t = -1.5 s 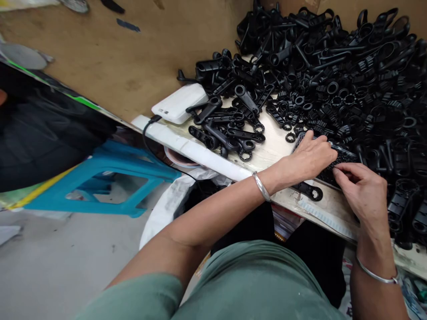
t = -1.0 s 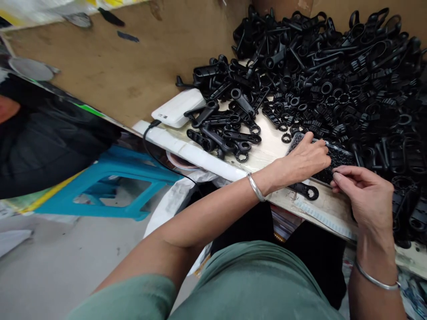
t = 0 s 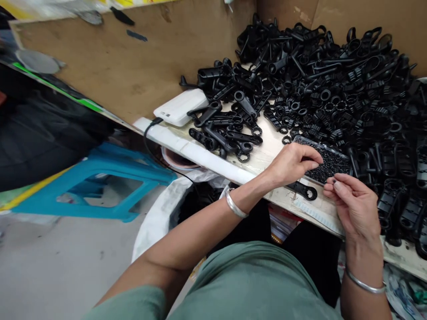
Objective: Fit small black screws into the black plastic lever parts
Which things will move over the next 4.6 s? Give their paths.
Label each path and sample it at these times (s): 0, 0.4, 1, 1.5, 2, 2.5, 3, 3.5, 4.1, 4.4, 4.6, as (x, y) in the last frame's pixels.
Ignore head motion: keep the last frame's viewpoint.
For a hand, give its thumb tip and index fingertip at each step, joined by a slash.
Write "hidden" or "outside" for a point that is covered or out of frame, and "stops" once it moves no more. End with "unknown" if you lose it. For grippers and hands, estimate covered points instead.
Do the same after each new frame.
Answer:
small black screw: (333, 181) (327, 182) (324, 189) (321, 196) hidden hidden hidden (319, 198) stops
left hand: (316, 165)/(323, 166) (323, 184)/(326, 182) (321, 193)/(323, 188) (318, 199)/(323, 197) (316, 195)/(321, 196) (311, 197)/(315, 198) (294, 186)/(300, 187) (294, 192)/(299, 193) (296, 194)/(302, 195) stops
right hand: (333, 183)/(336, 176) (333, 189)/(332, 182) (326, 195)/(332, 191) (320, 200)/(325, 194) (320, 198)/(316, 199) (316, 201)/(315, 201) (322, 203)/(321, 205) (320, 198)/(319, 198) (316, 196)/(314, 198) (325, 197)/(324, 196) (323, 200)/(320, 201)

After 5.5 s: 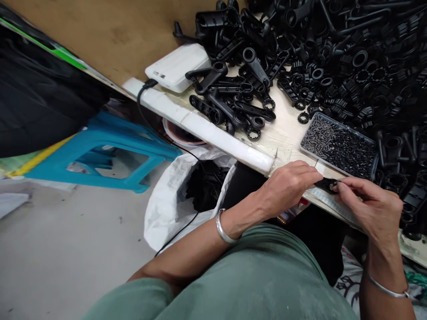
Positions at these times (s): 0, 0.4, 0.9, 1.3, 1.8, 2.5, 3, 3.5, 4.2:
black plastic lever with ring end: (326, 185) (328, 185) (326, 185) (327, 185) (327, 184) (325, 184) (325, 183) (325, 183) (338, 187)
left hand: (314, 181)/(320, 183) (317, 181)/(320, 184) (315, 182)/(320, 185) (315, 183)/(321, 186) (315, 183)/(319, 187) (315, 184)/(321, 186) (315, 182)/(320, 187) (312, 180)/(319, 187) (323, 194)/(325, 201)
right hand: (340, 184)/(337, 185) (342, 189)/(340, 188) (334, 183)/(335, 183) (337, 191)/(336, 193) (329, 190)/(329, 197) (331, 189)/(330, 196) (329, 188)/(330, 201) (332, 192)/(330, 196) (340, 193)/(349, 181)

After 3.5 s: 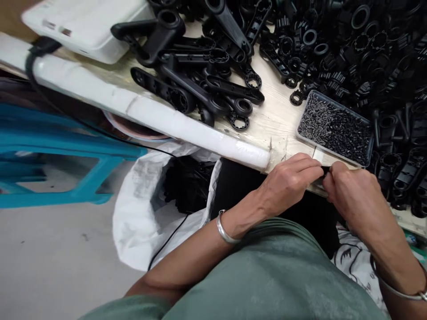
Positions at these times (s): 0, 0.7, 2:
black plastic lever with ring end: (326, 171) (342, 176) outside
left hand: (315, 171)/(322, 177) (329, 185)/(333, 192) (326, 186)/(342, 186)
right hand: (331, 178)/(329, 182) (345, 181)/(349, 166) outside

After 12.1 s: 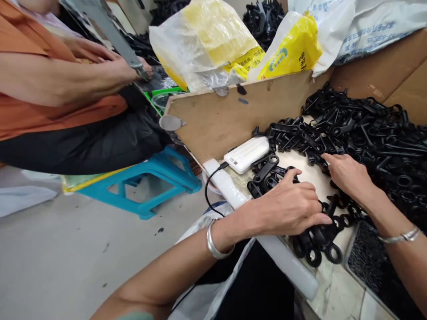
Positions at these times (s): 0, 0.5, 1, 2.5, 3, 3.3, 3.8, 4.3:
bunch of black plastic levers: (290, 135) (290, 135) (290, 135) (300, 142) (289, 153) (289, 153) (290, 154) (289, 147)
left hand: (332, 225)/(309, 220) (333, 231)/(308, 225) (333, 229)/(308, 224) (313, 119)/(299, 122) (299, 146)/(304, 144) unknown
right hand: (330, 166)/(322, 160) (312, 161)/(305, 157) (306, 171)/(301, 168) (300, 180)/(292, 172) (305, 195)/(299, 178) (304, 199)/(297, 183) (339, 161)/(336, 156) (324, 158)/(323, 147)

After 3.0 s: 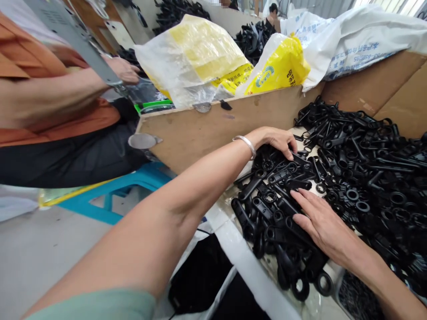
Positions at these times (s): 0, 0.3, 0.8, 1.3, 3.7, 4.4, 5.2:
black plastic lever with ring end: hidden hidden hidden (290, 137) (372, 290) outside outside
right hand: (294, 214)/(289, 195) (293, 219)/(287, 200) (331, 176)/(328, 170) (317, 172)/(316, 160) outside outside (392, 317)/(384, 311)

